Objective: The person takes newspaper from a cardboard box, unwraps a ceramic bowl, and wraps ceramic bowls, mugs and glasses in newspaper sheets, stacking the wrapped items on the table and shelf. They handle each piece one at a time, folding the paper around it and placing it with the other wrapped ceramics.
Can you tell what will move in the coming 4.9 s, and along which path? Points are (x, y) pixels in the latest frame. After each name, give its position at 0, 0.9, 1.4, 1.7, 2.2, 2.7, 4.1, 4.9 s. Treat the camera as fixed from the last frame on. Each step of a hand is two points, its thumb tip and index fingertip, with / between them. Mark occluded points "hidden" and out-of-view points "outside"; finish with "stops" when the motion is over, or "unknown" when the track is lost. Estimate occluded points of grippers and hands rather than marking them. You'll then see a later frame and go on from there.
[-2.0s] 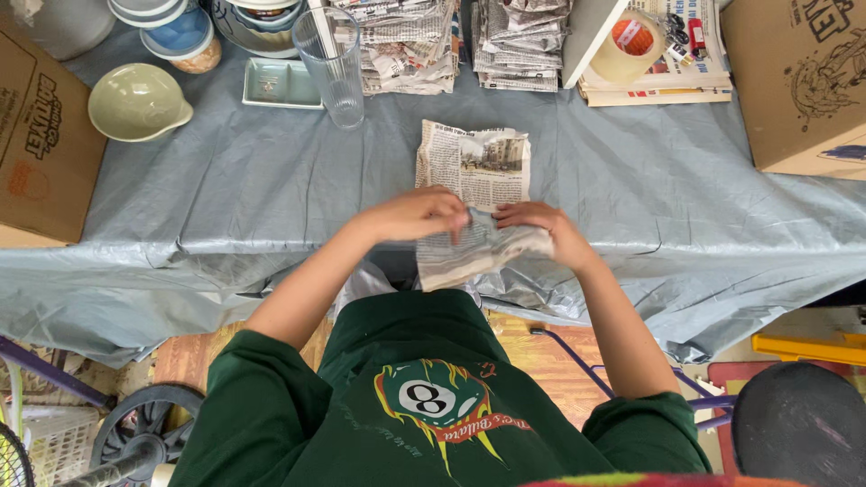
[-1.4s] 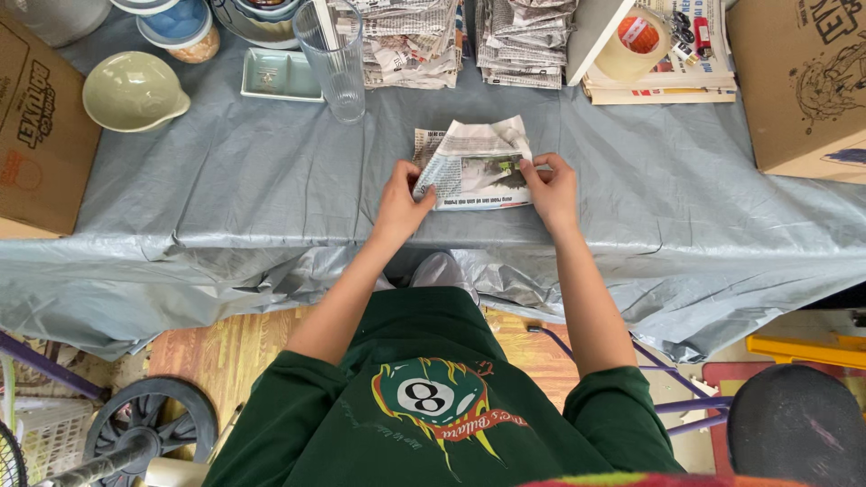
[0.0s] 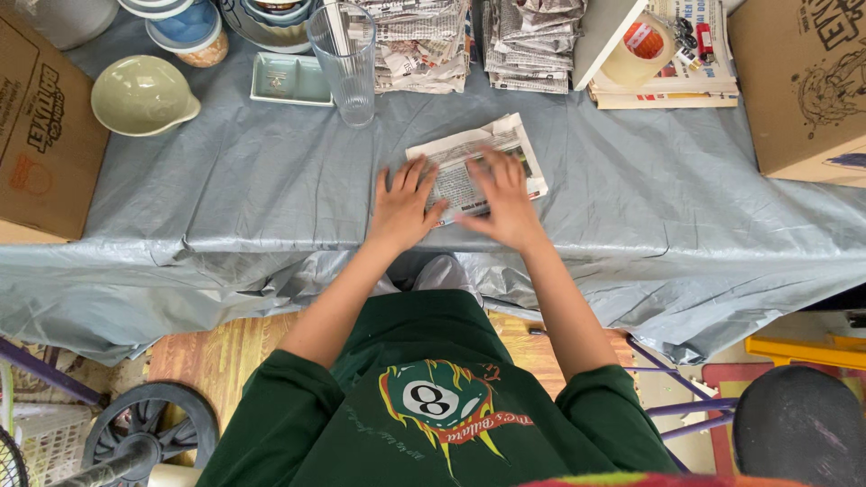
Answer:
small newspaper sheet with blue photo: (474, 168) (490, 197) (492, 195) (492, 198) (491, 205) outside (526, 38) (526, 38)
left hand: (445, 203)/(434, 167) (459, 205)/(451, 201) (462, 184)/(444, 161) (479, 205)/(481, 175) (445, 169)/(451, 154) (477, 138)/(481, 126) (118, 86)/(140, 55) outside
right hand: (455, 218)/(468, 161) (529, 204)/(518, 208) (530, 194)/(533, 179) (489, 219)/(509, 183) (520, 237)/(518, 218) (528, 33)/outside (384, 1)/outside outside

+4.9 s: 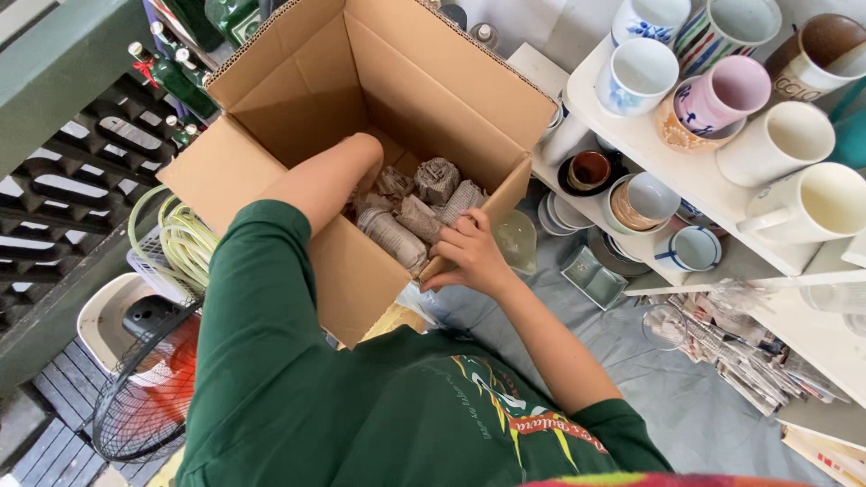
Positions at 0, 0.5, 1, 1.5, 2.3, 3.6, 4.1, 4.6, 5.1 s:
newspaper sheet with green advert: (392, 237) (397, 241) (421, 168) (634, 359) outside (719, 451) (737, 454) outside outside
left hand: (368, 212)/(357, 201) (391, 254)/(377, 226) (387, 189)/(382, 134) (537, 300)/(583, 275) (694, 427)/(701, 415) (692, 431)/(684, 400) (658, 395)/(668, 392) (698, 455)/(714, 410) (693, 449)/(744, 442)
right hand: (427, 292)/(440, 256) (426, 302)/(438, 262) (433, 295)/(435, 250) (580, 366)/(570, 281) outside/(728, 453) (710, 452)/(696, 427) (726, 460)/(729, 447) outside (737, 469)/(785, 468)

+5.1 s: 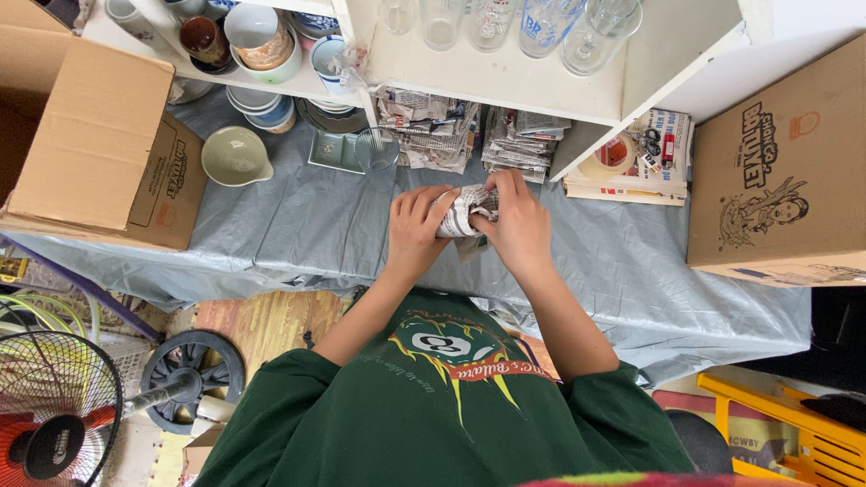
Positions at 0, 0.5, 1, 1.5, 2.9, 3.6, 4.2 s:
newspaper sheet with green advert: (467, 212) (467, 220) (470, 250) (480, 229) (482, 172) (385, 179) (361, 197)
small clear drinking glass: hidden hidden hidden hidden hidden (513, 200) (427, 48)
left hand: (452, 228)/(454, 189) (444, 245)/(451, 189) (444, 249)/(448, 198) (444, 248)/(449, 204) (422, 198)/(449, 194) (327, 207)/(350, 199) (317, 227)/(339, 217)
right hand: (474, 218)/(491, 189) (495, 209)/(489, 193) (488, 225)/(482, 201) (516, 160)/(523, 144) (468, 223)/(470, 198) (522, 209)/(506, 185) (420, 70)/(444, 18)

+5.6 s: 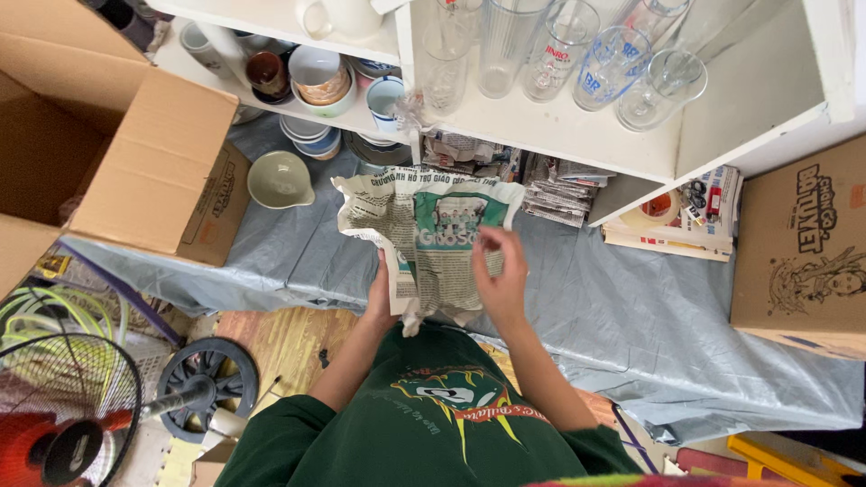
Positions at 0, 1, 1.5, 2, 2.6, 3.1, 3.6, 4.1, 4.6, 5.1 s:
newspaper sheet with green advert: (430, 237) (484, 289) (503, 260) (502, 256) (500, 246) (477, 260) (490, 266) (481, 254) stops
left hand: (380, 254)/(411, 250) (435, 309)/(454, 287) (447, 261)/(446, 263) (446, 252)/(440, 248) (456, 273)/(468, 254) (444, 290)/(440, 271) (435, 272)/(444, 268) (446, 253)/(435, 240) (464, 272)/(471, 247) (469, 266)/(476, 239)
right hand: (476, 249)/(482, 232) (491, 356)/(483, 336) (556, 279)/(555, 272) (499, 273)/(507, 254) (466, 263)/(474, 232) (464, 322)/(450, 297) (515, 291)/(509, 291) (518, 266)/(534, 263) (464, 271)/(468, 241) (479, 266)/(499, 237)

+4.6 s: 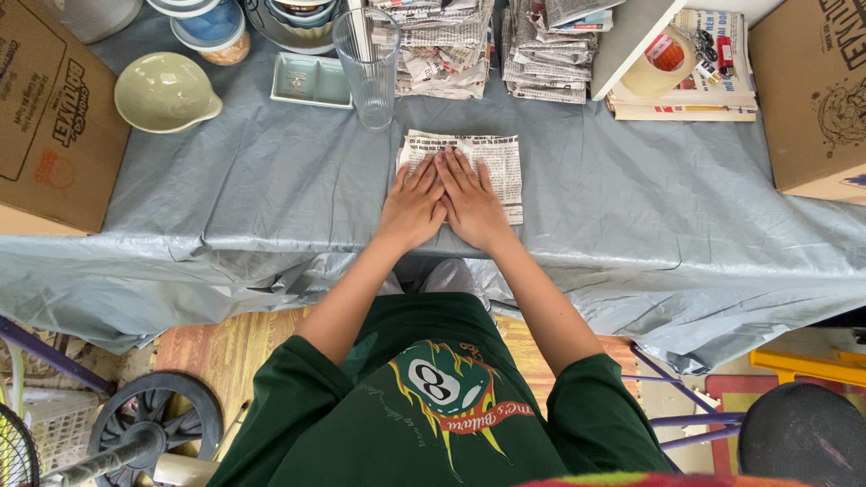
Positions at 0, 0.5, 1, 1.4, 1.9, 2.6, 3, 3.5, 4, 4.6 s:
newspaper sheet with green advert: (463, 176) (458, 177) (454, 189) (510, 149) (584, 22) (562, 37) (546, 51) (543, 52) (553, 54) (562, 32)
left hand: (441, 203)/(444, 172) (446, 195)/(448, 161) (431, 220)/(422, 177) (447, 148)/(411, 115) (555, 68)/(562, 71) (543, 106)/(538, 77) (537, 129)/(527, 93) (542, 126)/(530, 86) (519, 169)/(522, 141) (340, 177)/(335, 154)
right hand: (441, 198)/(439, 157) (459, 191)/(476, 151) (483, 260)/(478, 200) (533, 217)/(541, 199) (547, 96)/(549, 47) (515, 19)/outside (511, 31)/outside (512, 34)/(526, 8) (519, 48)/(540, 14) (362, 137)/(369, 82)

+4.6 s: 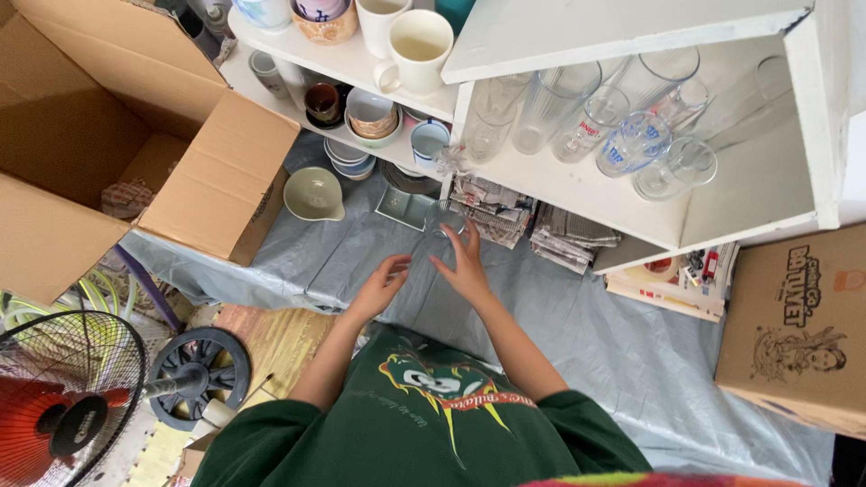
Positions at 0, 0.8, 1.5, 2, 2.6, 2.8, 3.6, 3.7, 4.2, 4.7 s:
tall ribbed clear glass: (444, 241) (505, 268) (587, 246) (714, 194) (719, 186) (721, 187) (729, 177) stops
short clear glass mug: (674, 169) (674, 169) (665, 226) (653, 349) (652, 365) (649, 356) (595, 204) (577, 190) (599, 182) (611, 170)
left hand: (408, 273)/(409, 254) (497, 296)/(503, 250) (571, 281)/(573, 227) (687, 231)/(677, 167) (689, 219)/(686, 157) (688, 220)/(683, 159) (541, 222)/(552, 198) (523, 221)/(534, 194) (548, 201)/(564, 172) (512, 248)/(528, 224)
right hand: (431, 256)/(447, 225) (598, 255)/(645, 242) (629, 233)/(693, 221) (620, 351)/(686, 347) (619, 365)/(683, 362) (614, 360)/(679, 355) (566, 223)/(620, 194) (551, 211)/(604, 180) (568, 195)/(629, 168) (579, 186)/(645, 165)

